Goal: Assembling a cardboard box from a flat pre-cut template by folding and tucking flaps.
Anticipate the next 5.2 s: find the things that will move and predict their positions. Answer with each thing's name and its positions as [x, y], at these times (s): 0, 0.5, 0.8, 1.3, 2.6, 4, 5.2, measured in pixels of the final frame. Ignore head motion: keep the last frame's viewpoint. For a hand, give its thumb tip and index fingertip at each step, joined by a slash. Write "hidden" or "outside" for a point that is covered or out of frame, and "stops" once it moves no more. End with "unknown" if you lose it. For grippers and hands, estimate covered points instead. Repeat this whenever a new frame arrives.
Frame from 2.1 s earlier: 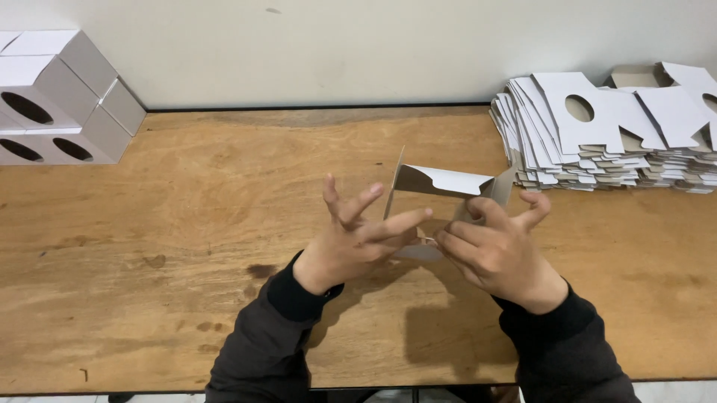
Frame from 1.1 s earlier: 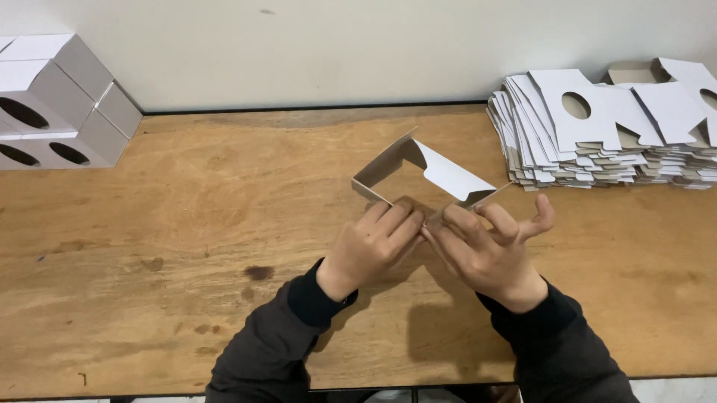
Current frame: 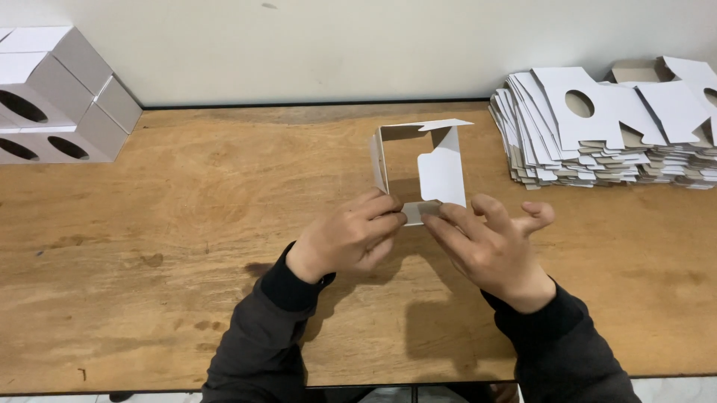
white cardboard box with oval window: [420, 174] [420, 188] [404, 187] [428, 212] [434, 208] [411, 197] [429, 214]
left hand: [401, 229]/[398, 230] [404, 228]/[399, 228] [391, 217]/[385, 219] [397, 241]/[398, 241] [401, 236]/[394, 246] [382, 226]/[375, 229] [425, 264]/[411, 250]
right hand: [440, 217]/[438, 221] [437, 225]/[439, 229] [442, 220]/[444, 221] [445, 245]/[467, 158] [430, 259]/[434, 234] [445, 227]/[461, 240] [447, 263]/[445, 268]

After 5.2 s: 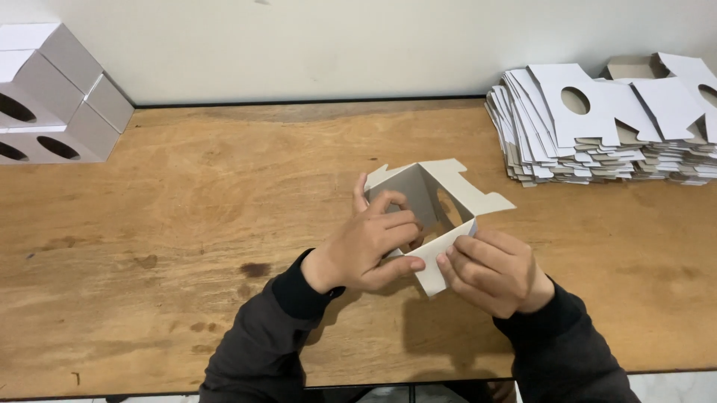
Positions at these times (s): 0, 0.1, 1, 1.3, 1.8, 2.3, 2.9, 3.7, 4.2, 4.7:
white cardboard box with oval window: [426, 215] [426, 213] [443, 186] [437, 185] [433, 189] [417, 201] [388, 246] [399, 183] [413, 166] [436, 202]
left hand: [423, 266]/[409, 251] [422, 257]/[405, 254] [420, 242]/[417, 243] [416, 236]/[413, 233] [404, 231]/[401, 233] [398, 235]/[396, 233] [357, 168]/[373, 178] [333, 161]/[352, 168] [343, 169]/[356, 161] [348, 192]/[329, 181]
right hand: [445, 264]/[443, 270] [441, 261]/[441, 264] [433, 249]/[437, 250] [437, 245]/[438, 244] [448, 246]/[448, 241] [444, 245]/[443, 243] [438, 275]/[431, 198] [446, 229]/[453, 179] [470, 197]/[471, 222] [477, 190]/[476, 209]

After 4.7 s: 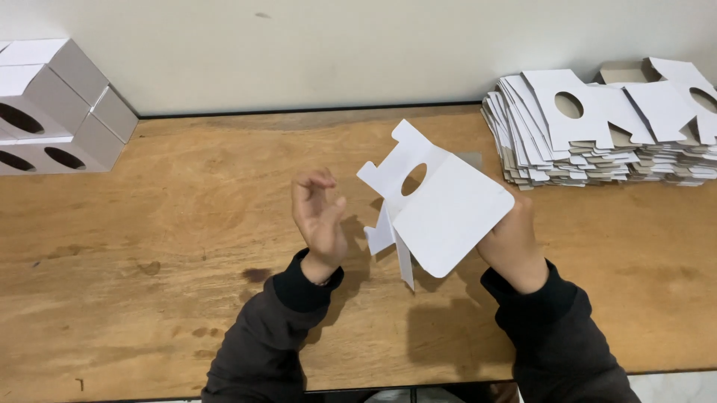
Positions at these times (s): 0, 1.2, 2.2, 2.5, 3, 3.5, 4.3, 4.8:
white cardboard box with oval window: [431, 204] [401, 210] [399, 264] [393, 260] [399, 257] [417, 244] [379, 232] [396, 202]
left hand: [345, 195]/[327, 184] [360, 180]/[362, 165] [389, 234]/[393, 244] [379, 226]/[380, 238] [397, 228]/[403, 234] [392, 220]/[390, 203] [349, 194]/[350, 192] [396, 276]/[393, 247]
right hand: [471, 191]/[470, 209] [448, 188]/[445, 180] [407, 247]/[408, 246] [419, 242]/[427, 245] [416, 242]/[424, 244] [443, 218]/[453, 223] [421, 295]/[414, 258] [440, 257]/[440, 256]

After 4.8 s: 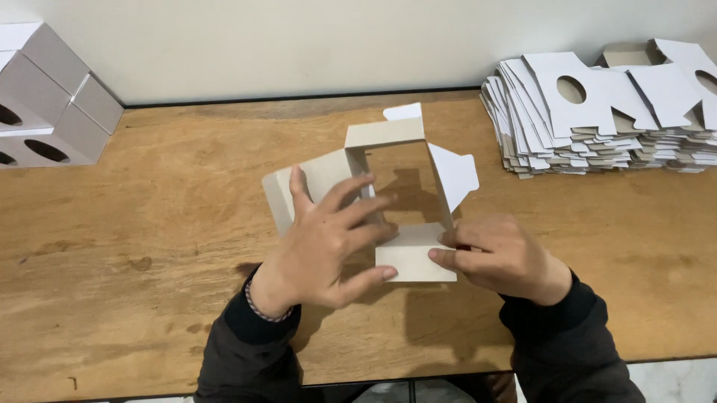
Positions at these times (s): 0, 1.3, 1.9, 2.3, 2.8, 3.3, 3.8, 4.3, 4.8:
white cardboard box with oval window: [392, 196] [412, 197] [392, 202] [401, 201] [404, 198] [408, 205] [416, 220] [411, 272] [414, 268]
left hand: [392, 275]/[389, 243] [403, 242]/[406, 243] [393, 247]/[381, 244] [400, 252]/[393, 249] [390, 234]/[376, 240] [389, 207]/[389, 198] [373, 225]/[383, 207] [396, 256]/[392, 267] [417, 253]/[424, 250]
right hand: [438, 253]/[438, 252] [417, 252]/[417, 246] [433, 247]/[428, 242] [415, 257]/[405, 250] [419, 268]/[427, 242] [399, 257]/[395, 256] [387, 264]/[388, 255] [428, 255]/[442, 262] [432, 259]/[443, 259]

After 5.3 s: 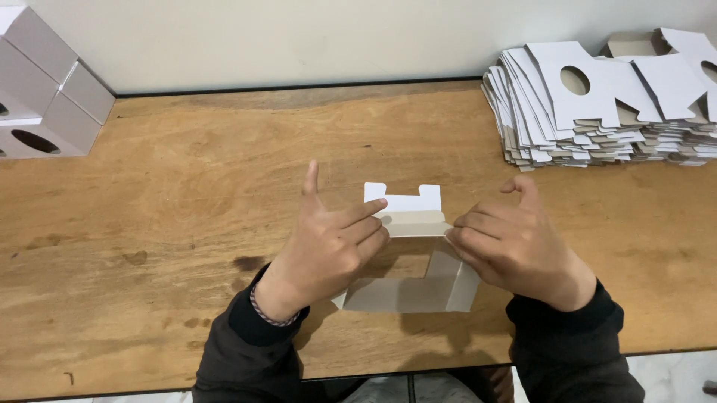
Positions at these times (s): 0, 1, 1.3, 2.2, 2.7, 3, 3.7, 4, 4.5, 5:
white cardboard box with oval window: [406, 255] [396, 243] [407, 219] [426, 222] [420, 246] [418, 248] [410, 266] [406, 272] [407, 276] [406, 278]
left hand: [384, 228]/[384, 233] [363, 217]/[367, 225] [375, 223]/[375, 233] [406, 258]/[404, 261] [387, 214]/[396, 208] [393, 229]/[402, 212] [396, 250]/[411, 222] [394, 251]/[410, 218] [392, 258]/[406, 245] [400, 253]/[402, 253]
right hand: [449, 241]/[456, 240] [435, 223]/[449, 222] [445, 205]/[448, 174] [448, 220]/[460, 156] [451, 234]/[446, 215] [449, 233]/[488, 176] [447, 227]/[429, 213] [414, 264]/[418, 216] [411, 259]/[416, 235] [409, 251]/[416, 247]

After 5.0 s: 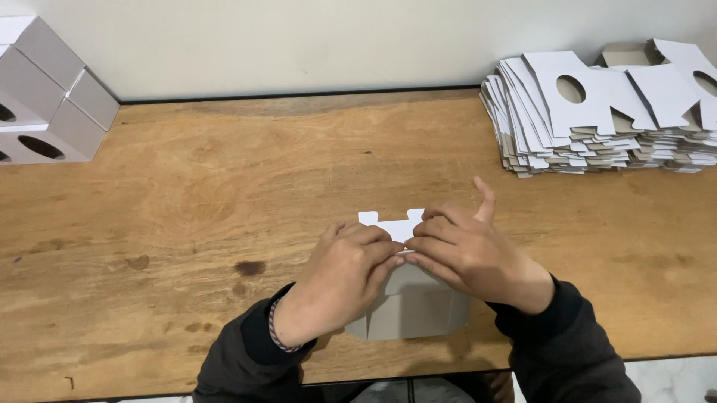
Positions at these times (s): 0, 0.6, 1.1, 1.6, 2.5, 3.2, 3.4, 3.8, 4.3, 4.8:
white cardboard box with oval window: [406, 282] [402, 279] [401, 279] [401, 272] [418, 243] [385, 223] [372, 216] [370, 218] [419, 244] [410, 243]
left hand: [400, 257]/[402, 258] [397, 256]/[386, 271] [423, 259]/[407, 265] [384, 265]/[371, 264] [403, 250]/[382, 159] [338, 192]/[327, 139] [338, 181]/[327, 135] [359, 188]/[360, 151] [355, 180]/[359, 152] [400, 237]/[402, 197]
right hand: [409, 256]/[416, 252] [428, 252]/[439, 252] [427, 261]/[434, 259] [442, 257]/[442, 254] [481, 216]/[479, 218] [519, 169]/[501, 137] [497, 189]/[475, 167] [460, 219]/[465, 207] [465, 238]/[460, 248] [439, 217]/[442, 185]

